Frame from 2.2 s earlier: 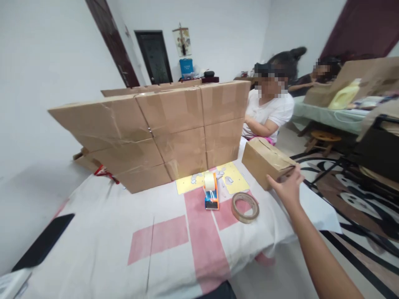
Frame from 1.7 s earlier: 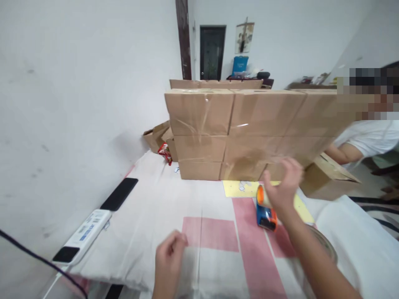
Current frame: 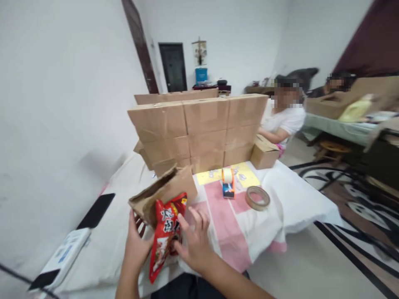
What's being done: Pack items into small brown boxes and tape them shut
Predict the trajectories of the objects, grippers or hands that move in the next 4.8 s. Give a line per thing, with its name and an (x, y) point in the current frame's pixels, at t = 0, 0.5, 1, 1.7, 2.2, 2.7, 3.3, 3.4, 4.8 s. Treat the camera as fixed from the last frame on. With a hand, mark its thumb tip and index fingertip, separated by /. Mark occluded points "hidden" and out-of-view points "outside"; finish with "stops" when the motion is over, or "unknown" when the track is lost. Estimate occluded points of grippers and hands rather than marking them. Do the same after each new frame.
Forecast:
small brown cardboard box: (163, 196) (195, 198) (199, 198) (200, 203) (198, 200) (195, 200) (197, 201) (195, 200) (194, 197)
red snack bag: (167, 233) (183, 244) (190, 240) (194, 178) (192, 183) (190, 197) (198, 191) stops
left hand: (160, 229)/(132, 207) (180, 217)/(171, 193) (167, 203)/(168, 194) (190, 209)/(189, 202) (179, 210)/(176, 204) (176, 209)/(174, 199) (183, 201)/(189, 191) (182, 201)/(189, 190) (174, 192)/(172, 180)
right hand: (176, 241)/(178, 216) (189, 250)/(186, 208) (198, 243)/(205, 204) (204, 178)/(208, 165) (203, 183)/(206, 179) (203, 185)/(199, 186) (216, 184)/(207, 177) (216, 184)/(207, 177) (215, 183)/(206, 174)

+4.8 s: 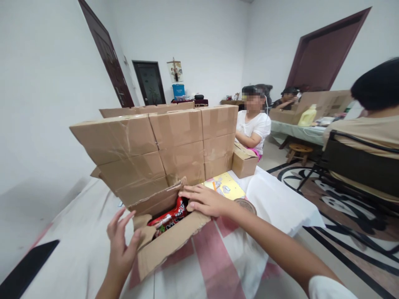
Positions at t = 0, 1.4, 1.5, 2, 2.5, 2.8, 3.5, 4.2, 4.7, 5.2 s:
small brown cardboard box: (167, 228) (172, 221) (171, 222) (161, 227) (148, 232) stops
orange and blue tape dispenser: hidden (210, 198) (211, 197) (210, 206) (219, 216) (215, 217) (213, 209) (215, 208) stops
left hand: (139, 227)/(136, 210) (161, 241)/(162, 223) (160, 240)/(161, 222) unknown
right hand: (191, 205)/(180, 194) (215, 199)/(219, 189) (212, 198)/(217, 187) (207, 197)/(207, 196) (217, 196)/(207, 193) (215, 198)/(206, 195) (220, 196)/(213, 199) (222, 193)/(217, 201) (226, 188)/(220, 194) (225, 190)/(219, 195)

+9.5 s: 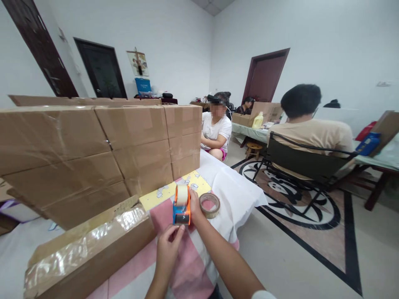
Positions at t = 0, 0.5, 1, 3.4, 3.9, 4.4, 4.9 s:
left hand: (184, 227)/(185, 231) (184, 226)/(184, 231) (186, 225)/(184, 231) (182, 226)/(187, 233) (182, 227)/(186, 235) (183, 227)/(186, 238) (182, 228)/(186, 239)
right hand: (190, 187)/(187, 191) (190, 187)/(187, 192) (190, 188)/(187, 191) (183, 186)/(180, 194) (181, 188)/(177, 197) stops

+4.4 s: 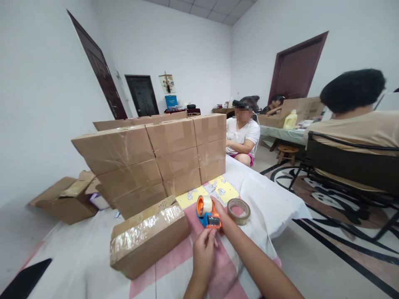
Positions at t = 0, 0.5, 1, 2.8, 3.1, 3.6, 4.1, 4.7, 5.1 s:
small brown cardboard box: (150, 239) (150, 239) (150, 239) (150, 239) (150, 239) (150, 239) (146, 233) (149, 228) (149, 227)
orange and blue tape dispenser: (208, 213) (208, 213) (207, 213) hidden (203, 192) (200, 197) stops
left hand: (214, 229)/(218, 240) (214, 230)/(217, 242) (214, 230)/(218, 239) (210, 232)/(215, 233) (202, 230)/(203, 223) (194, 232)/(184, 218) (149, 234)/(149, 224) (152, 234)/(152, 222) (153, 234)/(153, 224)

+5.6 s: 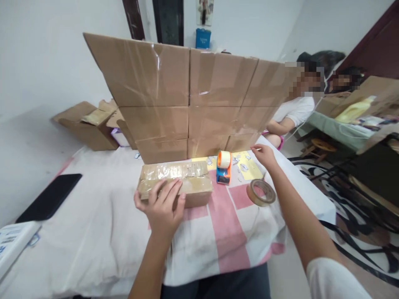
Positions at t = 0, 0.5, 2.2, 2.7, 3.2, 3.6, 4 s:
small brown cardboard box: (176, 184) (174, 184) (166, 189) (167, 188) (166, 188) (167, 188) (171, 188)
left hand: (181, 192)/(183, 182) (180, 190)/(182, 183) (165, 192)/(171, 188) (161, 194)/(166, 191) (159, 194)/(165, 191) (161, 194)/(166, 190) (169, 196)/(172, 193)
right hand: (250, 151)/(248, 151) (245, 168)/(241, 165) (231, 173)/(233, 172) (209, 199)/(213, 199) (206, 199)/(208, 200) (205, 199)/(206, 197) (205, 198)/(204, 183)

